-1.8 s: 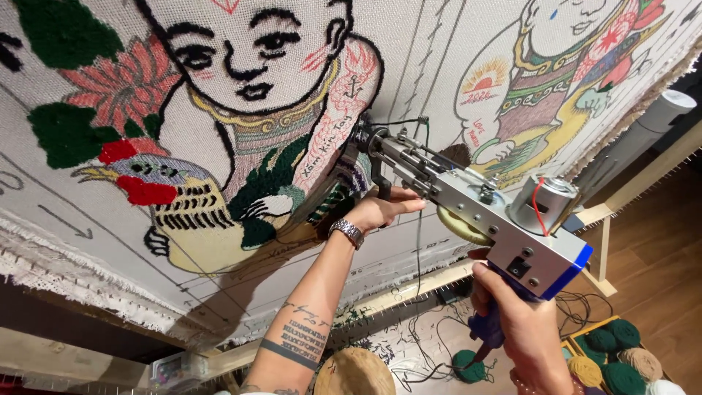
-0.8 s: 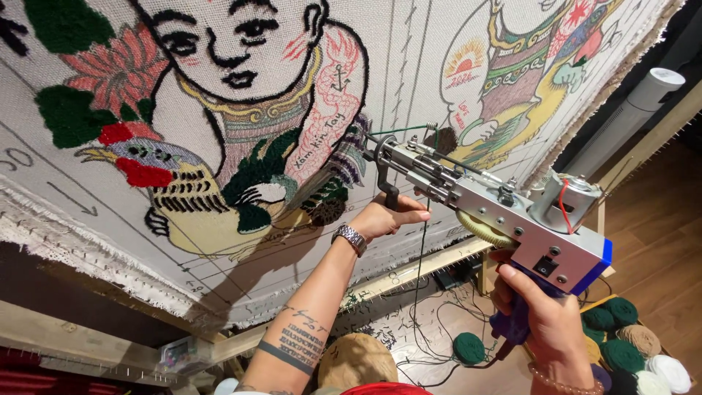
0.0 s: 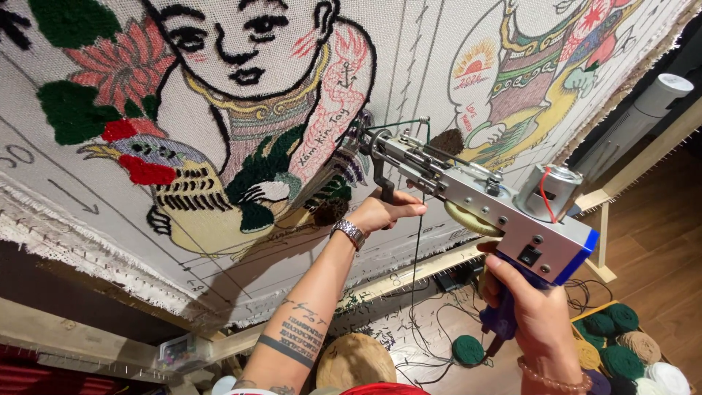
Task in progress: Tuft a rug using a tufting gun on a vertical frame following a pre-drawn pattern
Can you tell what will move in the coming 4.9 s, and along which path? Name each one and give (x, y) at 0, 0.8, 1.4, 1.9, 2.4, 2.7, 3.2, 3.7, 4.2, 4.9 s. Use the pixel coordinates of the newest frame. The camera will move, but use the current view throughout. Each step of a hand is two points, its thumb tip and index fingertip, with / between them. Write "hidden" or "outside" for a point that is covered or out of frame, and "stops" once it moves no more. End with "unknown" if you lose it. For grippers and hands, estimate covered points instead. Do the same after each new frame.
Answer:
silver and blue tufting gun: (490, 208) (452, 186) (459, 184) (508, 220) (519, 229) (534, 232) (540, 232) (507, 223) (496, 216) (457, 193)
left hand: (425, 208)/(423, 210) (408, 179)/(408, 181) (411, 177)/(412, 178) (436, 207)/(436, 209) (441, 217)/(440, 218) (445, 216)/(443, 215) (448, 220)/(445, 222) (432, 221)/(428, 225) (429, 217)/(428, 215) (413, 184)/(413, 184)
right hand: (490, 256)/(493, 256) (445, 229)/(457, 242) (454, 228)/(464, 238) (510, 270)/(515, 271) (522, 281)/(519, 275) (535, 285)/(543, 278) (544, 286)/(554, 281) (512, 274)/(516, 270) (500, 264)/(502, 267) (454, 240)/(464, 248)

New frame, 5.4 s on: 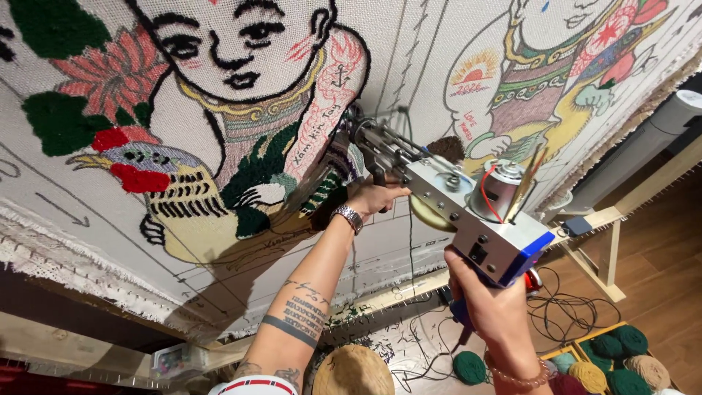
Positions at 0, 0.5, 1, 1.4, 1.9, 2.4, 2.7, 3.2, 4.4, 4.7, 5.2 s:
silver and blue tufting gun: (455, 204) (483, 213) (551, 247) (575, 244) (576, 246) (577, 250) (580, 254) (576, 254) (521, 250) (519, 247) (515, 242)
left hand: (412, 193)/(409, 190) (430, 203)/(428, 200) (455, 229)/(432, 234) (382, 171)/(371, 165) (363, 153)/(364, 151) (371, 160)/(364, 156) (364, 157)/(366, 156) (379, 183)/(381, 186) (440, 233)/(432, 235) (435, 234)/(428, 239) (437, 236)/(433, 232)
right hand: (451, 254)/(463, 282) (485, 265)/(492, 265) (560, 303)/(565, 291) (582, 301)/(592, 289) (582, 304)/(597, 296) (583, 305)/(592, 311) (586, 311)/(598, 313) (583, 311)/(595, 312) (530, 305)/(536, 301) (529, 302)/(534, 300) (523, 296)/(529, 293)

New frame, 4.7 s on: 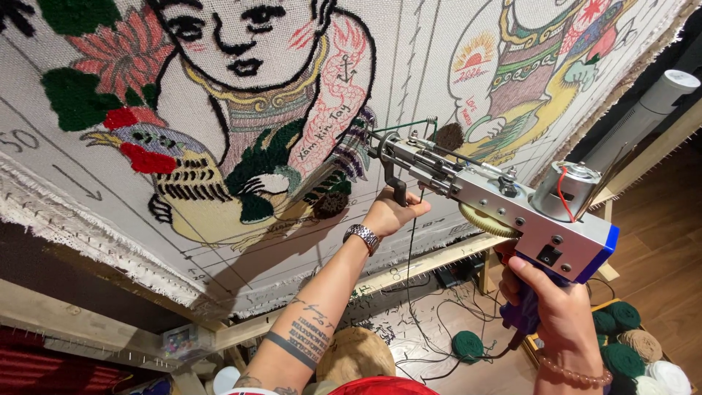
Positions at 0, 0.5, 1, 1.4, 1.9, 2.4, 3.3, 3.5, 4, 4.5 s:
silver and blue tufting gun: (507, 212) (503, 206) (477, 191) (451, 186) (443, 177) (453, 172) (517, 214) (507, 211) (498, 202) (460, 180)
left hand: (429, 206)/(423, 210) (431, 207)/(428, 204) (423, 187)/(419, 187) (409, 173)/(398, 174) (404, 167)/(389, 174) (406, 161)/(399, 172) (442, 200)/(442, 199) (438, 201)/(436, 200) (433, 198)/(432, 197) (418, 173)/(406, 178)
right hand: (515, 258)/(520, 257) (509, 252)/(515, 251) (477, 234)/(488, 236) (449, 229)/(456, 231) (439, 219)/(444, 231) (449, 218)/(458, 231) (525, 261)/(531, 267) (514, 258)/(519, 261) (504, 248)/(509, 247) (463, 225)/(465, 213)

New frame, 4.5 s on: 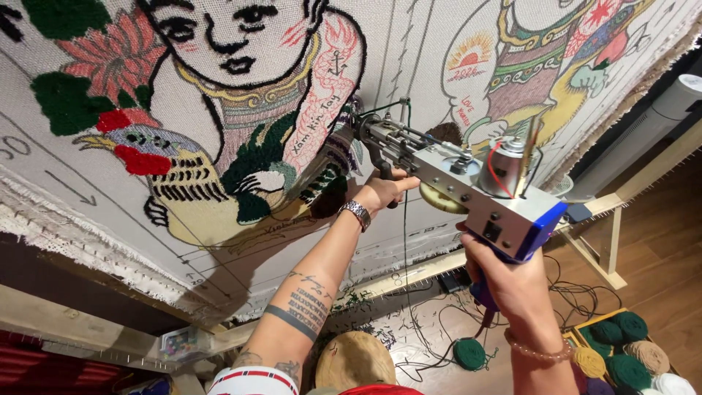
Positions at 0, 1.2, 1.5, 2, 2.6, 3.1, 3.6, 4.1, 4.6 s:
silver and blue tufting gun: (463, 189) (500, 198) (529, 212) (554, 220) (555, 224) (548, 226) (531, 229) (526, 226) (512, 222)
left hand: (419, 181)/(408, 185) (433, 187)/(433, 188) (447, 204)/(444, 204) (438, 196)/(432, 187) (362, 139)/(361, 130) (366, 164)/(366, 165) (361, 142)/(360, 133) (383, 183)/(382, 180) (436, 204)/(425, 210)
right hand: (465, 237)/(467, 225) (504, 246)/(513, 247) (537, 265)/(538, 264) (568, 273)/(571, 274) (565, 278)/(573, 278) (557, 277)/(564, 276) (544, 280)/(549, 276) (540, 276)/(546, 268) (521, 272)/(526, 269)

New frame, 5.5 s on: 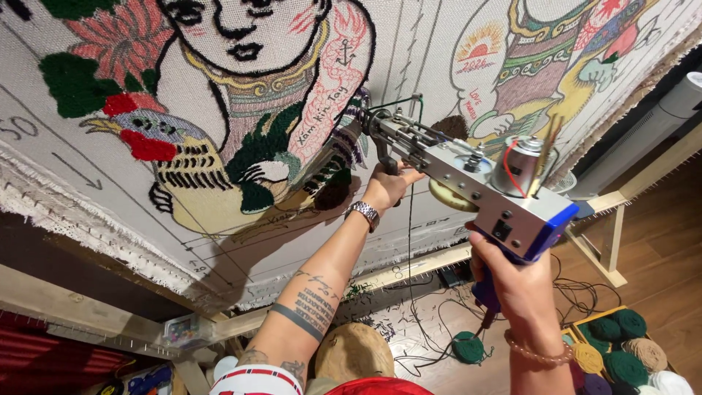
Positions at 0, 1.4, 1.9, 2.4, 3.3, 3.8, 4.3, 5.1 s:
silver and blue tufting gun: (473, 189) (477, 175) (479, 174) (470, 173) (486, 168) (547, 199) (463, 212) (335, 229)
left hand: (425, 171)/(419, 173) (428, 170)/(418, 173) (429, 164)/(413, 172) (403, 175)/(422, 164) (430, 157)/(403, 159) (458, 184)/(454, 191) (373, 210)/(379, 212) (285, 272)/(284, 265)
right hand: (473, 234)/(488, 244) (481, 216)/(479, 203) (483, 216)/(481, 202) (478, 221)/(485, 208) (493, 214)/(494, 203) (558, 249)/(564, 264) (552, 254)/(497, 220) (383, 145)/(384, 147)

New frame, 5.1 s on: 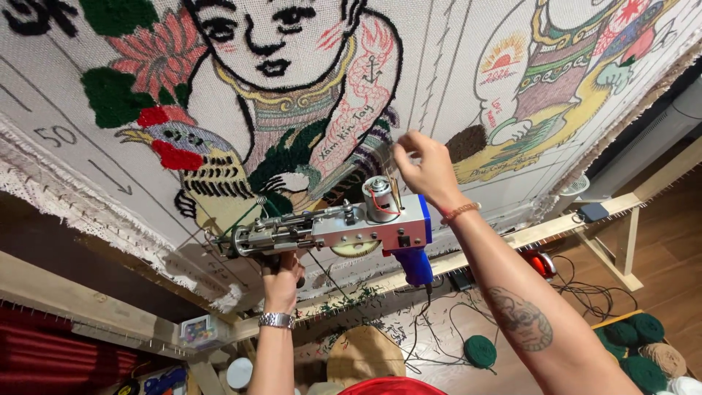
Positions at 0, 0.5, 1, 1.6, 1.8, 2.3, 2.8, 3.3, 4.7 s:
silver and blue tufting gun: (346, 230) (349, 228) (357, 226) (359, 232) (355, 231) (355, 232) (355, 228) (348, 227) (429, 245)
left hand: (297, 273)/(295, 265) (300, 269)/(301, 265) (294, 244)/(304, 256) (293, 254)/(301, 261) (291, 252)/(298, 256) (293, 254)/(297, 252) (299, 250)/(299, 252) (296, 253)/(293, 256) (356, 251)/(359, 244)
right hand: (393, 148)/(394, 150) (393, 131)/(391, 127) (391, 124)/(391, 121) (391, 123)/(394, 122) (403, 126)/(405, 127) (386, 118)/(388, 118) (399, 130)/(401, 130) (403, 120)/(400, 126) (454, 282)/(457, 278)

